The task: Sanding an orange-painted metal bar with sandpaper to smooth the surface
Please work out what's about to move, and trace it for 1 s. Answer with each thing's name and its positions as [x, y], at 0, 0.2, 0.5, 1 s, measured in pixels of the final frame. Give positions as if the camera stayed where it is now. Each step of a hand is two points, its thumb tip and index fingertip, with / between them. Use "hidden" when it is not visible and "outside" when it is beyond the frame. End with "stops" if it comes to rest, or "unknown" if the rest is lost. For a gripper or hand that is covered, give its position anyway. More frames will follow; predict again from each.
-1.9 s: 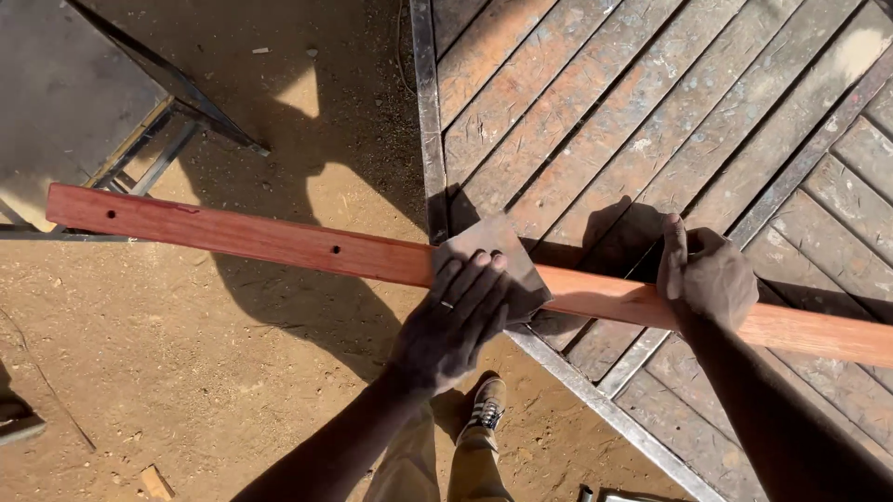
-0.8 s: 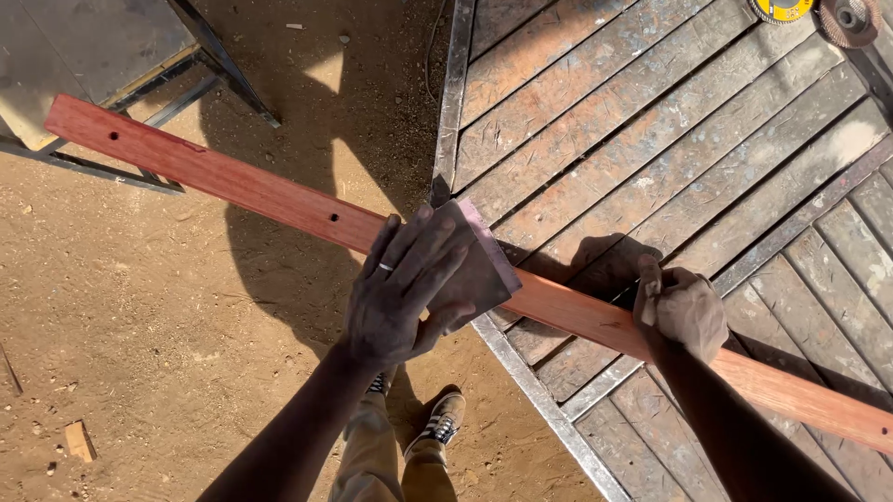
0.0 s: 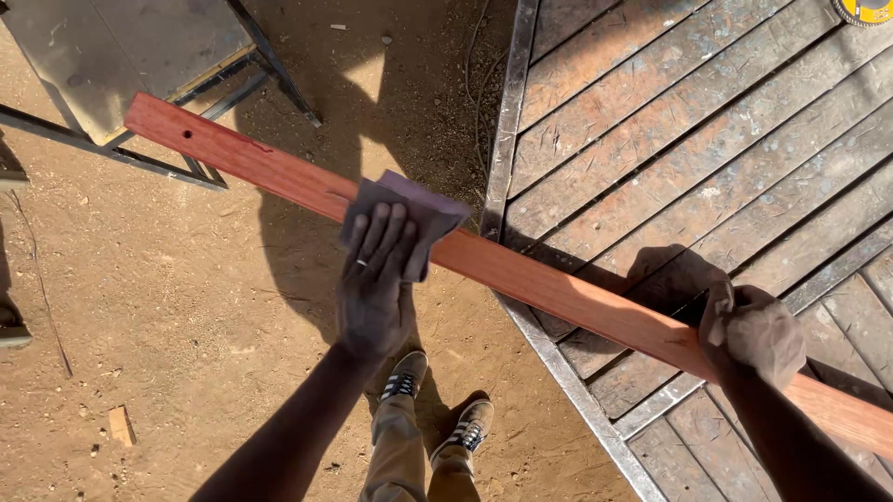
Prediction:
long orange bar with holes: [558, 294] [621, 320] [615, 319] [601, 307]
folded worn sandpaper sheet: [405, 223] [539, 283] [541, 288] [526, 272]
left hand: [406, 267]/[414, 225] [520, 319]/[547, 286] [525, 320]/[549, 277] [528, 270]/[528, 257]
right hand: [719, 275]/[719, 311] [723, 283]/[721, 310] [719, 295]/[714, 300] [725, 282]/[723, 304]

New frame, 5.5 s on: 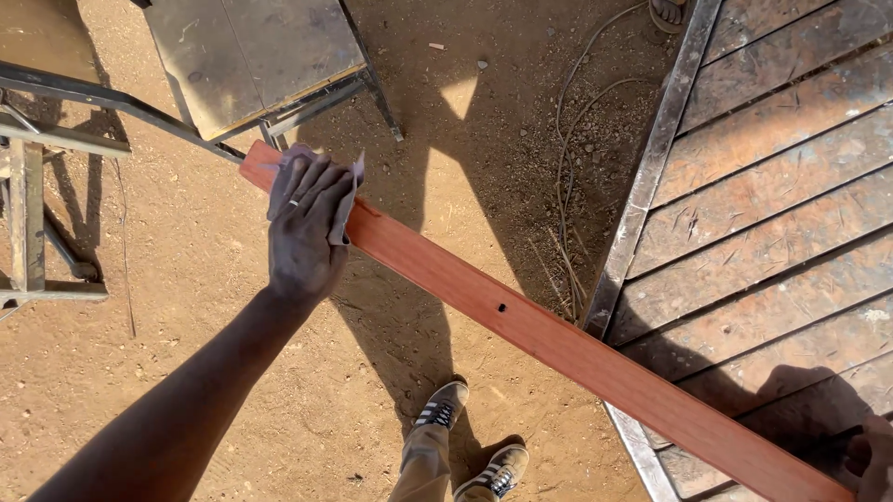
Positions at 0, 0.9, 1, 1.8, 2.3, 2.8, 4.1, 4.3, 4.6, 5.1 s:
long orange bar with holes: [586, 360] [653, 421] [607, 389] [707, 451] [676, 447] [661, 430] [572, 361] [575, 353] [578, 343] [593, 343]
folded worn sandpaper sheet: [318, 192] [591, 432] [501, 342] [696, 438] [681, 447] [449, 398] [316, 227] [315, 233] [448, 477] outside
left hand: [340, 213]/[356, 181] [581, 448]/[602, 417] [516, 383]/[531, 352] [732, 463]/[710, 421] [737, 483]/[707, 417] [462, 442]/[476, 400] [318, 253]/[340, 206] [333, 274]/[346, 218] [417, 445]/[444, 422] outside/[366, 491]
right hand: [869, 420]/[854, 418] [883, 430]/[858, 464] [882, 427]/[868, 463] [874, 430]/[867, 469] [862, 442]/[862, 456] [891, 437]/[873, 483] [871, 420]/[846, 428] [863, 407]/[832, 433] [865, 405]/[835, 441] outside/[864, 459]

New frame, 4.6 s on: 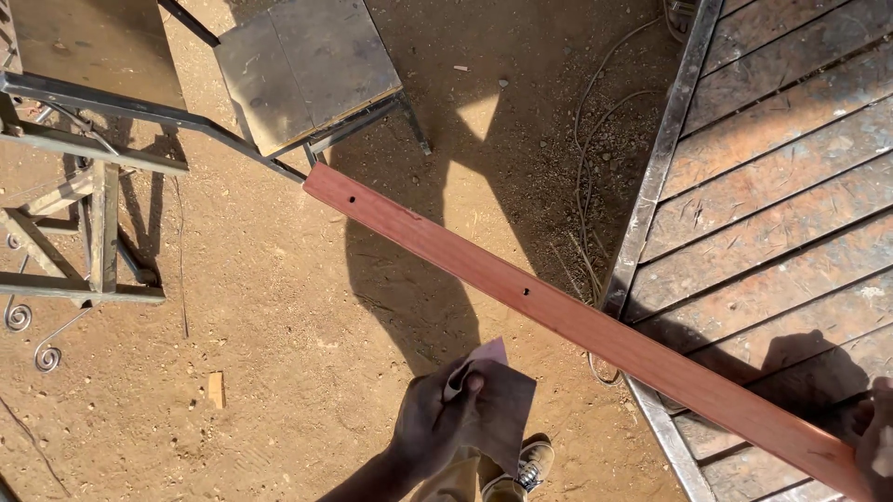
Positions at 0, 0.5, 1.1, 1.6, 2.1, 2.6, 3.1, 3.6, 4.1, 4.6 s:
long orange bar with holes: [600, 333] [613, 323] [649, 314] [649, 314] [513, 260] [553, 305] [564, 310] [566, 307] stops
folded worn sandpaper sheet: [493, 402] [465, 438] outside [415, 449] [415, 234] [437, 193] [400, 178] [403, 182] [429, 191] [423, 193]
left hand: [467, 374]/[487, 361] [453, 420]/[432, 397] outside [391, 415]/[370, 436] [342, 249]/[360, 256] [295, 136]/[321, 159] [298, 144]/[320, 164] [303, 152]/[325, 167] [305, 151]/[325, 165] [305, 163]/[326, 172]
right hand: [878, 375]/[851, 411] [892, 378]/[861, 400] outside [373, 451]/[376, 419] [407, 233]/[415, 235] [418, 203]/[429, 199] [381, 185]/[394, 184] [387, 192]/[403, 187] [400, 198]/[422, 195] [396, 205]/[420, 203]

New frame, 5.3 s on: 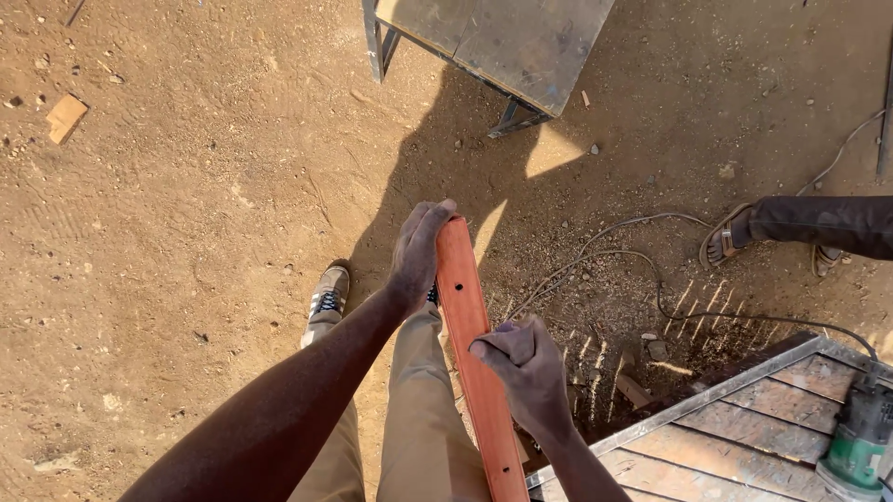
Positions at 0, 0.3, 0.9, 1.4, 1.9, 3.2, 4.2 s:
long orange bar with holes: [483, 390] [478, 372] [476, 370] [468, 367] [474, 346] outside outside
folded worn sandpaper sheet: [511, 343] [477, 262] [487, 292] [489, 304] [509, 366] outside outside
left hand: [444, 197]/[454, 214] [435, 199]/[455, 203] [441, 204]/[459, 212] [433, 207]/[455, 217] [433, 208]/[458, 218] [495, 232]/[483, 221] [594, 453]/[543, 411]
right hand: [466, 335]/[497, 334] [435, 276]/[470, 269] [453, 291]/[481, 279] [455, 293]/[477, 287] [481, 359]/[493, 350] outside outside

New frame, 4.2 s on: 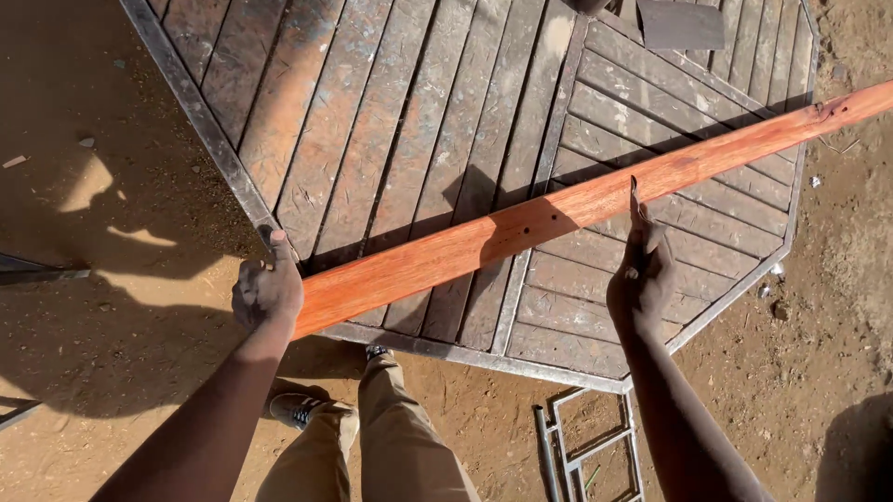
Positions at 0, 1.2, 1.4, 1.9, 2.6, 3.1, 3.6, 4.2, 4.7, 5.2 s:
long orange bar with holes: [572, 208] [582, 198] [554, 208] [576, 204] [516, 232] [510, 229] [501, 234] [490, 239] [548, 225] [634, 185]
folded worn sandpaper sheet: [635, 209] [526, 204] [412, 261] [540, 230] [430, 269] [271, 317] [391, 263] [310, 306] [396, 286] [571, 221]
left hand: [281, 234]/[278, 269] [270, 245]/[270, 275] [265, 247]/[270, 290] [270, 246]/[278, 288] [328, 336]/[274, 266] [292, 296]/[292, 264] [317, 328]/[279, 280] [307, 321]/[282, 271] [317, 332]/[290, 265] [465, 253]/[452, 194]
right hand: [633, 240]/[631, 225] [489, 230]/[496, 200] [423, 286]/[409, 246] [515, 252]/[519, 221] [400, 284]/[405, 251] [246, 338]/[237, 313] [371, 272]/[368, 246] [328, 316]/[324, 284] [405, 307]/[402, 268] [578, 239]/[566, 208]

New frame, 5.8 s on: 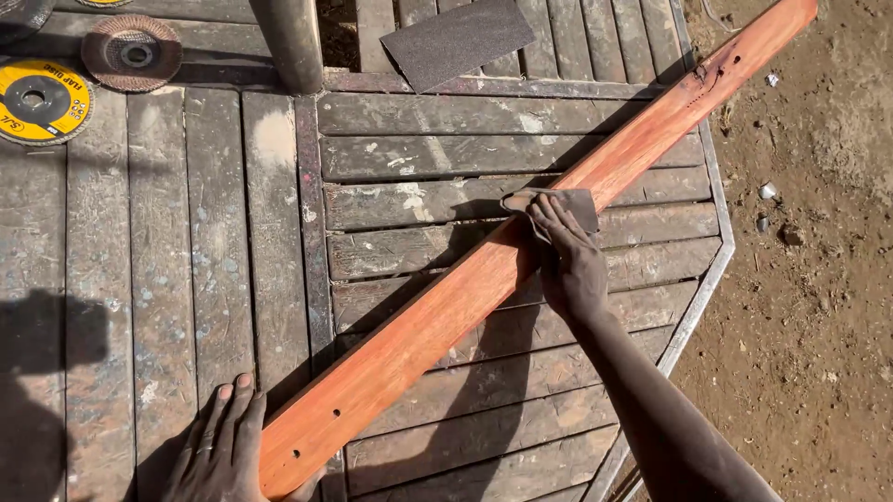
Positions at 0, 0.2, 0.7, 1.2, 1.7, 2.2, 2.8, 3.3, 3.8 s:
long orange bar with holes: [467, 290] [484, 276] [445, 302] [500, 266] [600, 192] [575, 190] [599, 167] [614, 167] [587, 240]
folded worn sandpaper sheet: [555, 213] [400, 334] [307, 419] [372, 374] [522, 267] [619, 153] [701, 81] [572, 186] [544, 299]
left hand: [316, 463]/[259, 384] [318, 464]/[261, 409] [309, 470]/[254, 410] [282, 450]/[250, 430] [471, 334]/[432, 263] [487, 301]/[446, 252] [482, 310]/[436, 261] [486, 312]/[441, 263] [434, 361]/[411, 324]
right hand: [532, 254]/[528, 207] [413, 372]/[395, 328] [329, 464]/[304, 417] [403, 394]/[371, 358] [544, 286]/[514, 252] [637, 182]/[616, 150] [658, 146]/[651, 102] [583, 219]/[570, 177] [542, 341]/[526, 295]

